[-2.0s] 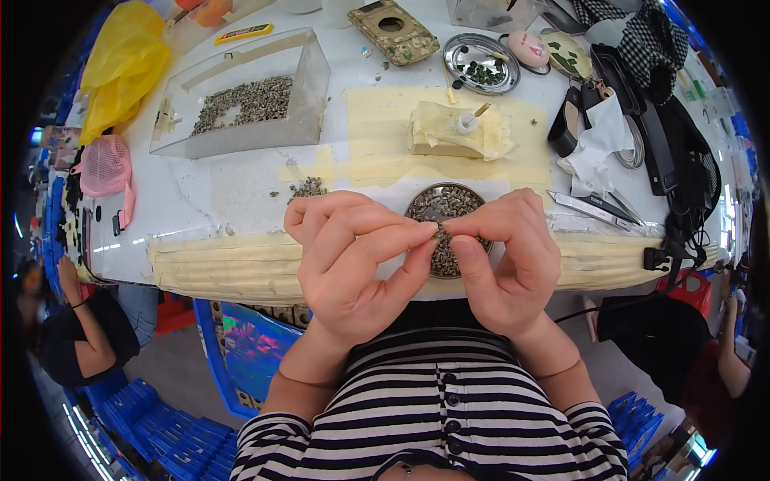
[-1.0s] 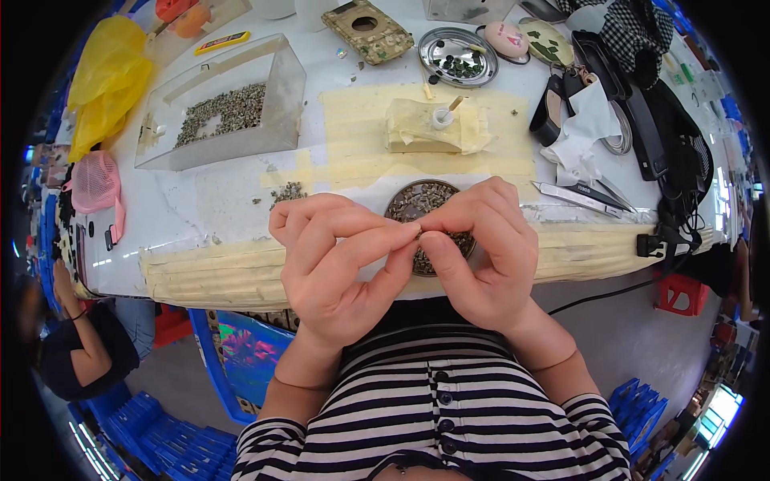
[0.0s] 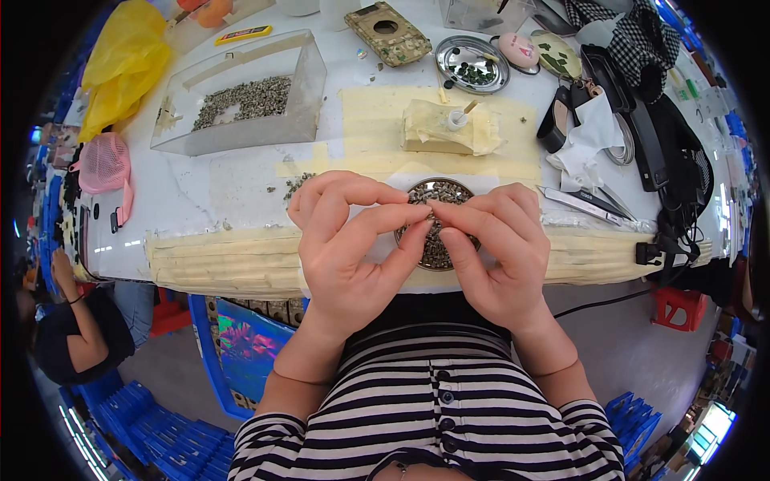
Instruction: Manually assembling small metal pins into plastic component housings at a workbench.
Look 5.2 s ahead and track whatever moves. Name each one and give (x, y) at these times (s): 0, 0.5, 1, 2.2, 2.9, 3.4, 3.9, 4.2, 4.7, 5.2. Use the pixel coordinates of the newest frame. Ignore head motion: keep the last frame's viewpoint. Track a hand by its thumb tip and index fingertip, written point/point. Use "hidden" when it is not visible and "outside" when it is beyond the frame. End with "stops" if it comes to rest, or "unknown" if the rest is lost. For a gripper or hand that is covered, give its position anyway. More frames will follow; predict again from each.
thin wooden applicator stick: (468, 108) (468, 108) (468, 108) (474, 117) (463, 198) (504, 170) (461, 123) stops
small metal component: (431, 215) (433, 222) (435, 221) (414, 216) (419, 215) (416, 215) (414, 215) (421, 220) stops
left hand: (419, 225)/(418, 212) (419, 230)/(421, 216) (419, 231)/(421, 217) (403, 227)/(400, 214) (406, 226)/(403, 213) unknown
right hand: (443, 232)/(440, 208) (442, 233)/(441, 218) (442, 230)/(443, 214) (494, 115)/(504, 113) (458, 187)/(474, 186) (495, 160)/(510, 166) (481, 120)/(491, 110) (423, 229)/(427, 216) (413, 250)/(418, 218) (416, 245)/(428, 217)

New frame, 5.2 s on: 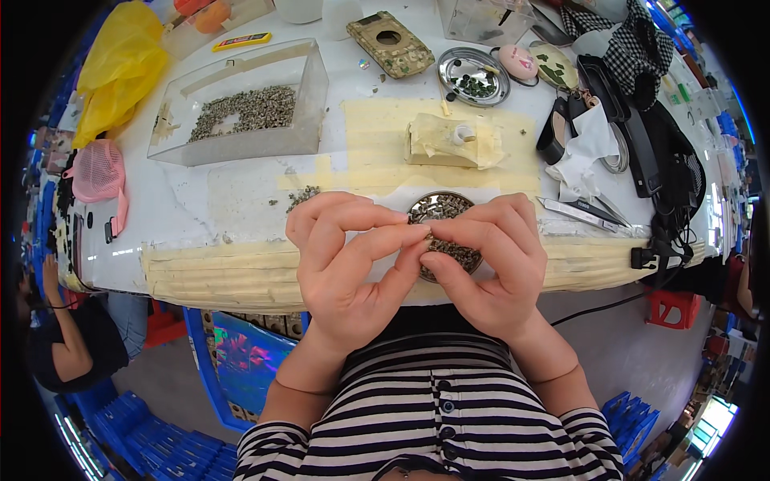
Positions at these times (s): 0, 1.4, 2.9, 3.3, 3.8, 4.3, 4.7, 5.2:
right hand: (421, 257)/(434, 231) (424, 264)/(443, 244) (414, 260)/(436, 232) (416, 266)/(445, 245) (415, 254)/(443, 237) stops

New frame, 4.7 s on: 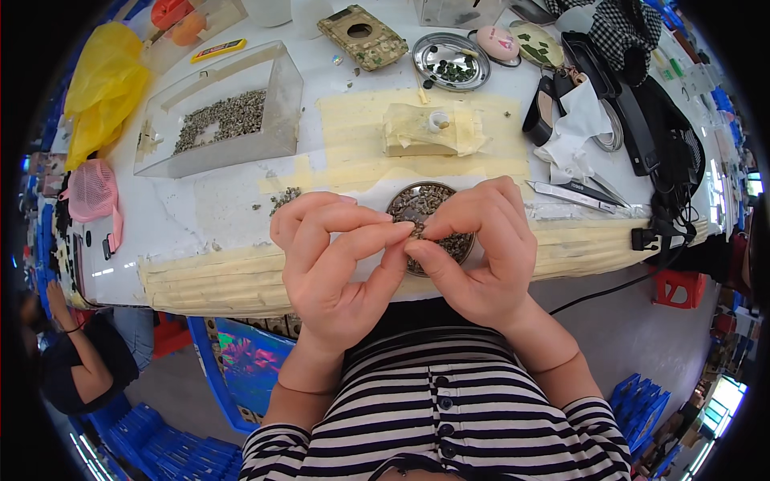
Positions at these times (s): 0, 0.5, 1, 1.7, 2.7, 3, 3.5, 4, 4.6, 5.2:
thin wooden applicator stick: (443, 124) (443, 124) (443, 124) (443, 124) (443, 124) (443, 124) (443, 124) (443, 124) (437, 122) (465, 177)
small metal component: (415, 233) (414, 235) (426, 216) hidden hidden hidden hidden hidden hidden hidden
small metal component: hidden hidden hidden hidden (391, 233) (407, 233) (410, 228) (410, 233) (411, 193) (410, 204)
left hand: (401, 240)/(400, 227) (404, 240)/(404, 227) (405, 229)/(411, 215) (305, 259)/(299, 249) (380, 249)/(370, 222) (397, 249)/(392, 231) (396, 237)/(393, 219) (398, 239)/(396, 221) (399, 205)/(394, 184) (398, 214)/(394, 195)
right hand: (405, 251)/(421, 230) (405, 245)/(422, 227) (471, 219)/(487, 220) (480, 221)/(488, 218) (407, 243)/(400, 231) (415, 236)/(415, 232) (422, 231)/(421, 224) (410, 246)/(411, 227) (452, 131)/(455, 115) (458, 167)/(469, 167)

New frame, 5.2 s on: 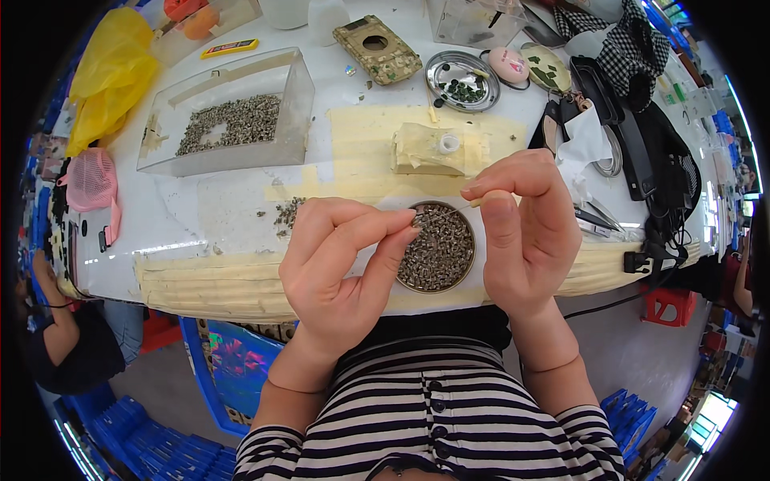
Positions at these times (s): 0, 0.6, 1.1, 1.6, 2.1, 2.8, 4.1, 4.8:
thin wooden applicator stick: (474, 202) (469, 199) (475, 195) (461, 131) stops
right hand: (467, 191)/(477, 191) (463, 190)/(474, 192) (473, 183)/(480, 184) (469, 139)/(483, 130) (428, 229)/(419, 234) (412, 255)/(409, 219) stops

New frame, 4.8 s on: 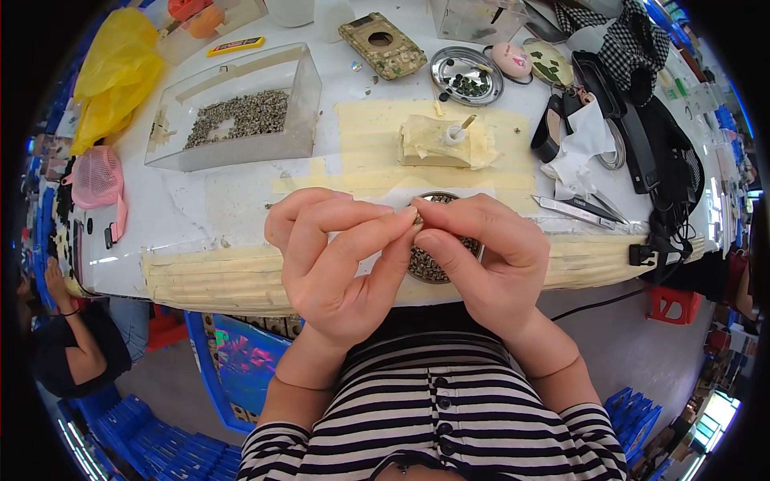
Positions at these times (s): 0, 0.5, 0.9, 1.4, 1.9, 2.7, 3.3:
small metal component: (417, 219) (412, 221) (426, 223) (426, 240) (416, 217) (425, 227) (418, 219)
left hand: (404, 229)/(411, 211) (405, 226)/(408, 212) (410, 236)/(417, 218) (415, 244)/(419, 229) (405, 224)/(409, 209) (408, 235)/(411, 223) (405, 225)/(407, 214)
right hand: (413, 244)/(415, 209) (417, 245)/(420, 217) (419, 236)/(421, 222) (433, 230)/(422, 233) (423, 249)/(422, 216) (430, 244)/(427, 214) (420, 242)/(424, 212)

